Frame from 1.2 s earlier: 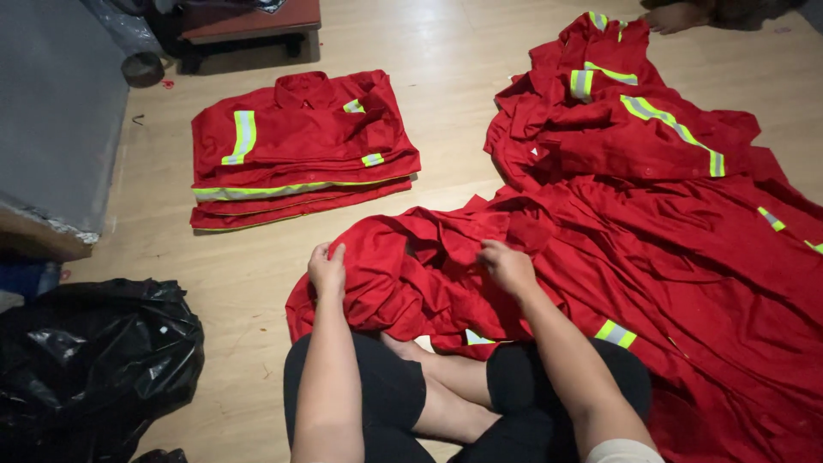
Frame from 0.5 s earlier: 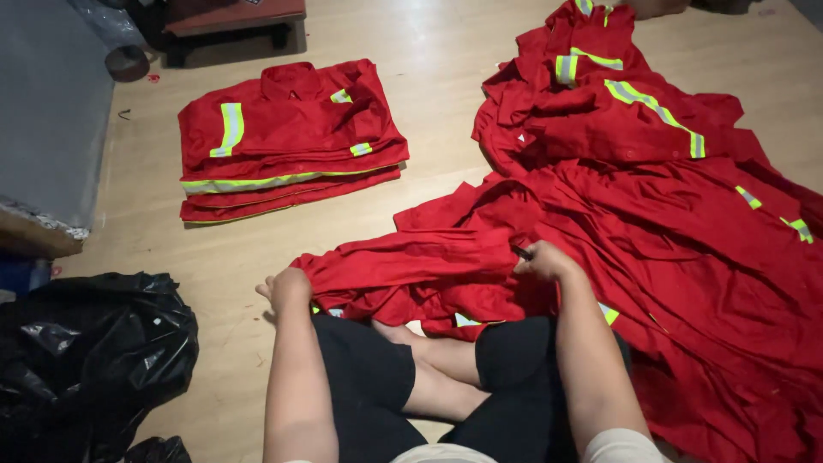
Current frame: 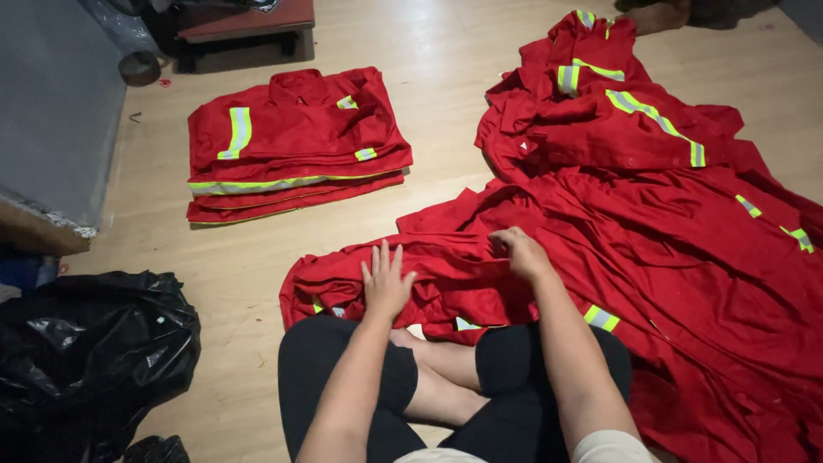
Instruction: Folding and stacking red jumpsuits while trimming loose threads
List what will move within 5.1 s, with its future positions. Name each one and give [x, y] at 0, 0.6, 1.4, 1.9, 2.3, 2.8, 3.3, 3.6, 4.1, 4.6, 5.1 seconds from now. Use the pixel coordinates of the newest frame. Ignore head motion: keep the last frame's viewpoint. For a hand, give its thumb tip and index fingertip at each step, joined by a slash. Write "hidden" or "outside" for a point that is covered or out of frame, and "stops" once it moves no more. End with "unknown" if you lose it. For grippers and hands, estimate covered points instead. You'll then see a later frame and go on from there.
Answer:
small black thread snips: [500, 244] [509, 237] [531, 226] [513, 231] [512, 235] [515, 229] [481, 244] [454, 263] [461, 256] [458, 261] [437, 280]
left hand: [414, 275]/[400, 248] [415, 287]/[400, 250] [409, 288]/[382, 257] [409, 288]/[381, 257] [411, 287]/[380, 259] [402, 273]/[403, 264] [354, 258]/[362, 252] [429, 276]/[426, 258] [420, 268]/[421, 257] [422, 269]/[421, 264] [428, 286]/[428, 283]
right hand: [502, 254]/[489, 238] [484, 242]/[502, 233] [511, 224]/[515, 229] [490, 246]/[497, 225] [496, 245]/[501, 245] [496, 235]/[502, 222] [470, 247]/[469, 240] [445, 265]/[446, 241] [453, 262]/[445, 245] [442, 267]/[448, 244] [431, 282]/[432, 267]

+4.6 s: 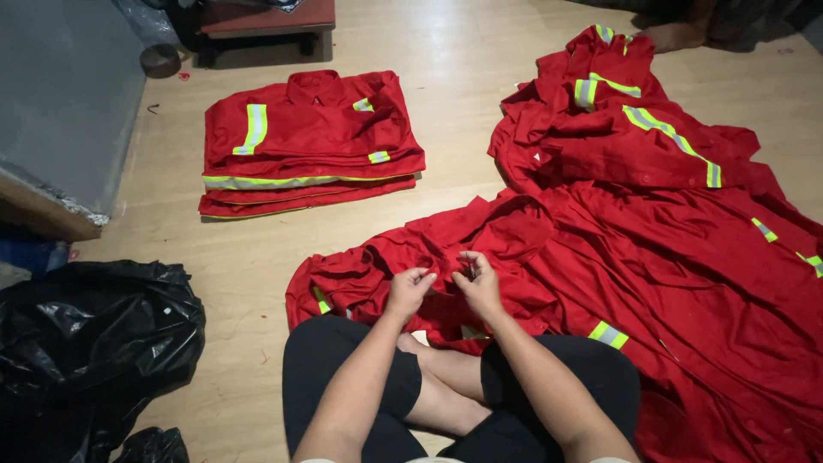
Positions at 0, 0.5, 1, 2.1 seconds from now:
small black thread snips: [471, 269] [449, 286] [446, 289] [455, 289]
left hand: [434, 275]/[433, 270] [439, 292]/[439, 289] [439, 293]/[437, 292] [436, 300]/[438, 295]
right hand: [454, 274]/[462, 251] [443, 288]/[445, 273] [449, 295]/[447, 269] [444, 297]/[442, 278]

